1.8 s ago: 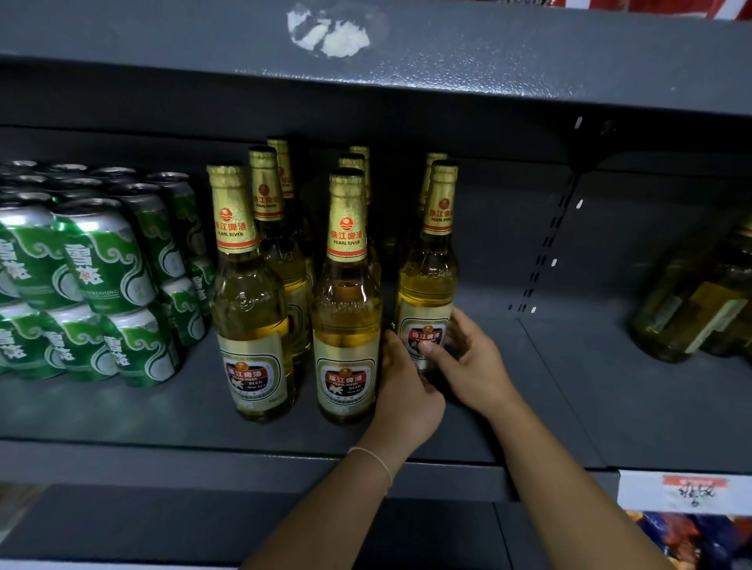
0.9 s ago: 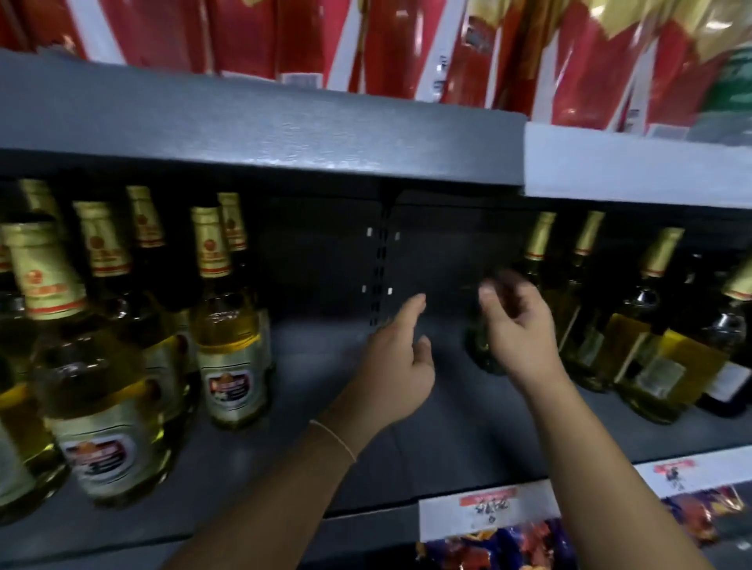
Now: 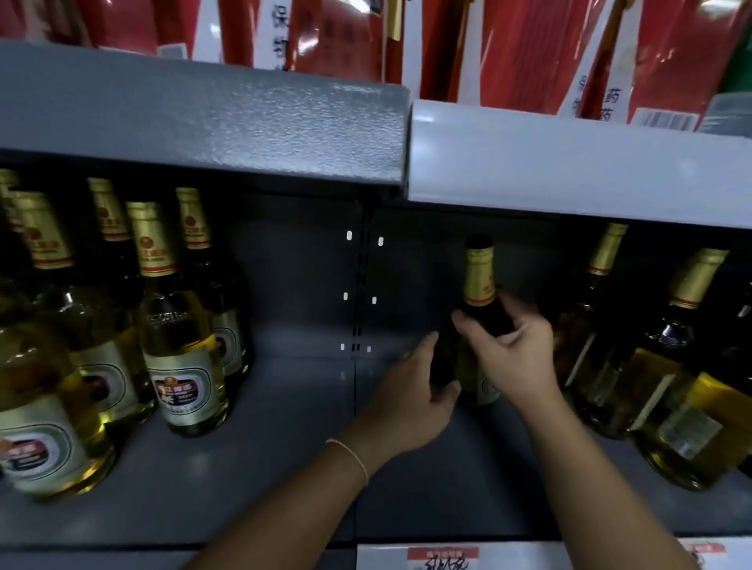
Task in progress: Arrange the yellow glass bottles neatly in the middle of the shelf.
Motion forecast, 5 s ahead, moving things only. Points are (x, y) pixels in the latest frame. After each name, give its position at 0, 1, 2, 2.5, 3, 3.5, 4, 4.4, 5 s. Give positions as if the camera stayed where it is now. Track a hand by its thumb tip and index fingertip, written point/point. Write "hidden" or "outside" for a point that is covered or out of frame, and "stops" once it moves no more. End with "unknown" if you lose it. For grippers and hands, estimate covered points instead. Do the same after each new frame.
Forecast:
yellow glass beer bottle: (479, 327) (202, 363) (182, 377) (197, 366) (198, 355) (198, 351) (195, 354) (174, 355) (157, 386)
left hand: (459, 378)/(434, 324) (193, 467)/(162, 390) (153, 492)/(154, 409) (144, 499)/(153, 432) (156, 485)/(148, 415) (152, 477)/(136, 410) (153, 479)/(147, 418) (129, 493)/(134, 459) (380, 420)/(376, 367)
right hand: (458, 314)/(468, 311) (88, 335)/(145, 321) (98, 460)/(154, 359) (142, 478)/(171, 409) (129, 476)/(183, 407) (154, 473)/(192, 401) (154, 474)/(190, 408) (128, 467)/(186, 405) (427, 396)/(423, 379)

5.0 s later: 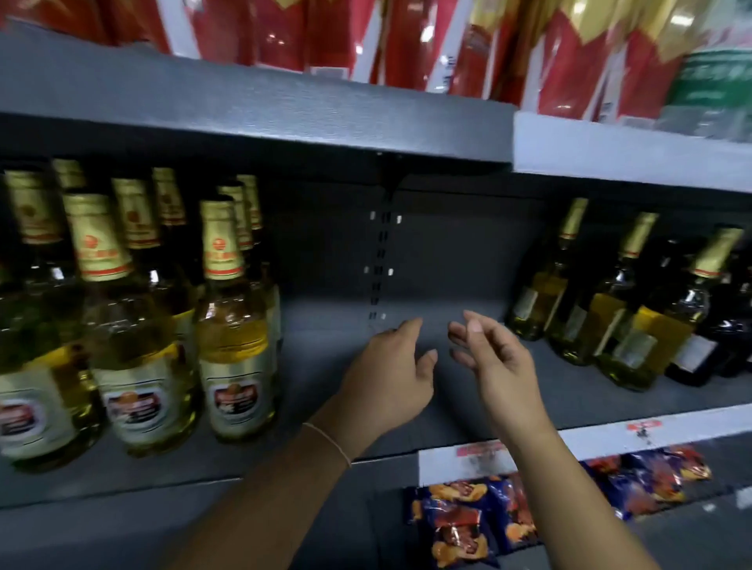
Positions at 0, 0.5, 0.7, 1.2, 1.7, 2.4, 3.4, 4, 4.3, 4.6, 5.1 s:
yellow glass beer bottle: (670, 317) (670, 317) (670, 317) (668, 316) (556, 311) (355, 290) (341, 280) (320, 272) (319, 271) (319, 267) (318, 264)
left hand: (435, 347)/(422, 313) (600, 327)/(589, 291) (623, 330)/(611, 297) (595, 338)/(591, 306) (524, 341)/(511, 288) (349, 349)/(311, 294) (348, 326)/(302, 297) (325, 343)/(292, 314) (321, 349)/(324, 312) (320, 344)/(320, 312) (324, 343)/(327, 307)
right hand: (470, 325)/(460, 317) (667, 302)/(666, 292) (690, 286)/(713, 276) (674, 272)/(674, 274) (554, 254)/(559, 268) (340, 244)/(353, 250) (337, 305)/(338, 252) (314, 302)/(331, 266) (323, 329)/(330, 291) (319, 327)/(331, 295) (318, 323)/(325, 302)

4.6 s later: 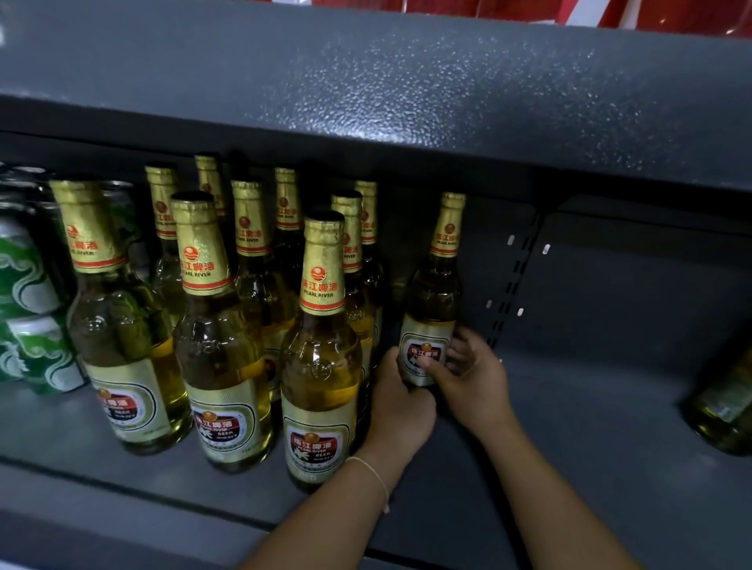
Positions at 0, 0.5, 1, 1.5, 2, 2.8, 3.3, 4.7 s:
yellow glass beer bottle: outside outside outside outside outside outside (723, 419) (453, 373)
left hand: (420, 389)/(427, 353) (425, 391)/(436, 346) (429, 393)/(434, 351) (472, 410)/(468, 360) outside outside outside/(711, 406) (469, 470)/(419, 390)
right hand: (421, 364)/(442, 328) (421, 359)/(433, 335) (421, 359)/(435, 335) (504, 370)/(515, 348) outside outside (738, 342)/outside (435, 372)/(475, 320)

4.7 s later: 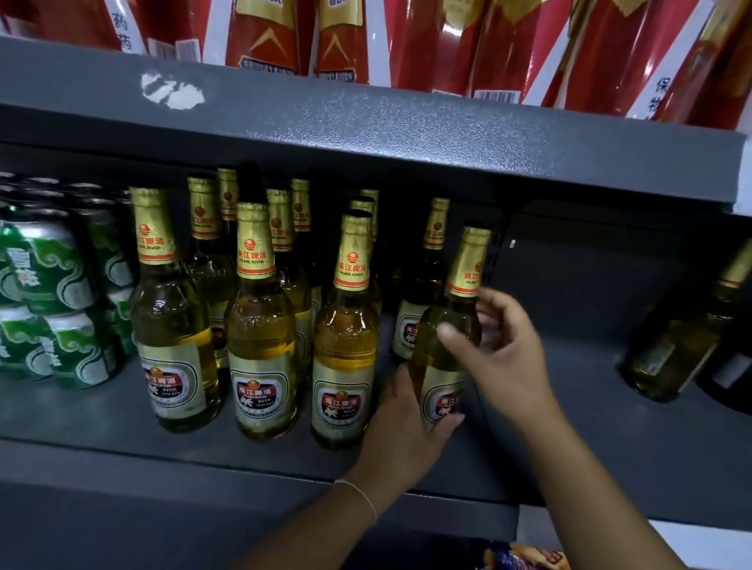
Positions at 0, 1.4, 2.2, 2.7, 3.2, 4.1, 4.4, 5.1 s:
yellow glass beer bottle: (449, 338) (424, 311) (415, 307) stops
yellow glass beer bottle: (684, 329) (684, 329) (684, 329) (684, 329) (686, 324) (618, 351) (545, 352) (461, 362)
left hand: (466, 414)/(419, 359) (419, 414)/(379, 357) (456, 411)/(448, 370) (625, 339)/(620, 301) (674, 339)/(647, 306) (655, 410)/(611, 366) (602, 424)/(536, 362) (490, 427)/(442, 369)
right hand: (440, 332)/(465, 295) (410, 379)/(433, 329) (447, 360)/(471, 321) (669, 315)/(673, 312) (704, 307)/(715, 296) (623, 310)/(640, 315) (541, 311)/(578, 312) (442, 308)/(491, 322)

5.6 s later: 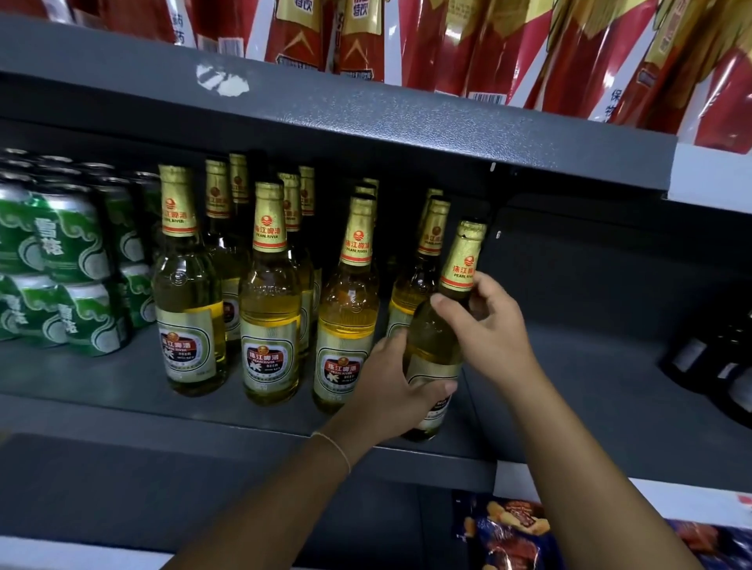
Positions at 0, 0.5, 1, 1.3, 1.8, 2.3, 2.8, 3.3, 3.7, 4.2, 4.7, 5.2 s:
yellow glass beer bottle: (441, 331) (433, 331) (431, 326) (422, 321) (420, 317) (421, 318) (421, 318) (418, 318) stops
left hand: (456, 381)/(432, 336) (436, 411)/(418, 373) (416, 419)/(396, 374) (411, 413)/(387, 369) (410, 404)/(375, 362) (406, 408)/(377, 369) (369, 369)/(322, 361) (365, 367)/(326, 358) (368, 378)/(324, 371) (428, 393)/(382, 388) stops
right hand: (432, 298)/(438, 281) (428, 334)/(440, 296) (420, 399)/(435, 353) (413, 396)/(427, 354) (411, 392)/(427, 349) (411, 395)/(427, 349) (400, 403)/(419, 356) (393, 403)/(416, 350) (425, 355)/(432, 319) (421, 353)/(420, 324) (423, 327)/(421, 320) (422, 335)/(419, 305)

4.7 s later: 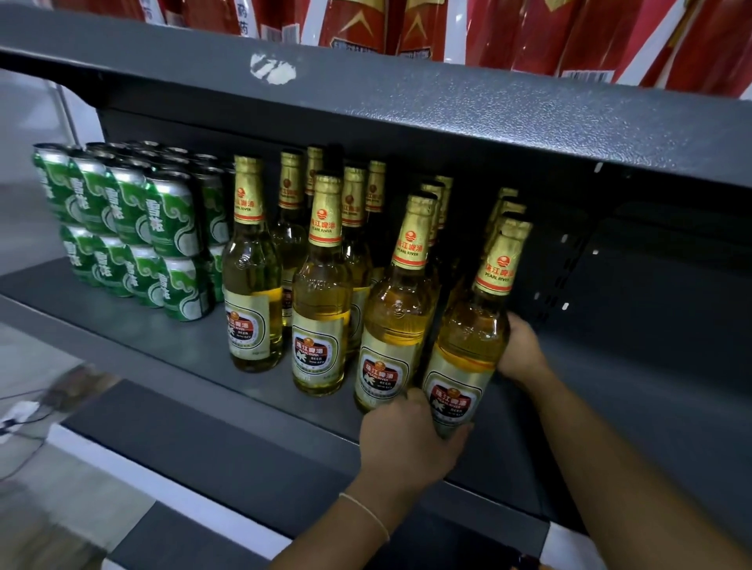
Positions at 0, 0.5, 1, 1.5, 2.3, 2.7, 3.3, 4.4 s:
yellow glass beer bottle: (251, 270) (251, 270) (251, 270) (251, 270) (251, 270) (268, 268) (272, 272) (292, 279)
yellow glass beer bottle: (290, 241) (290, 241) (290, 241) (290, 241) (290, 241) (290, 241) (290, 241) (301, 255)
left hand: (474, 419)/(427, 407) (473, 417)/(426, 403) (474, 418)/(426, 405) (476, 421)/(422, 407) (241, 302)/(221, 284) (253, 350)/(249, 308) (254, 349)/(255, 308) (277, 306)/(282, 299)
right hand: (485, 344)/(485, 336) (482, 354)/(484, 319) (469, 372)/(467, 341) (506, 351)/(523, 328) (269, 349)/(275, 334) (270, 357)/(273, 367) (257, 372)/(283, 353) (238, 357)/(286, 351)

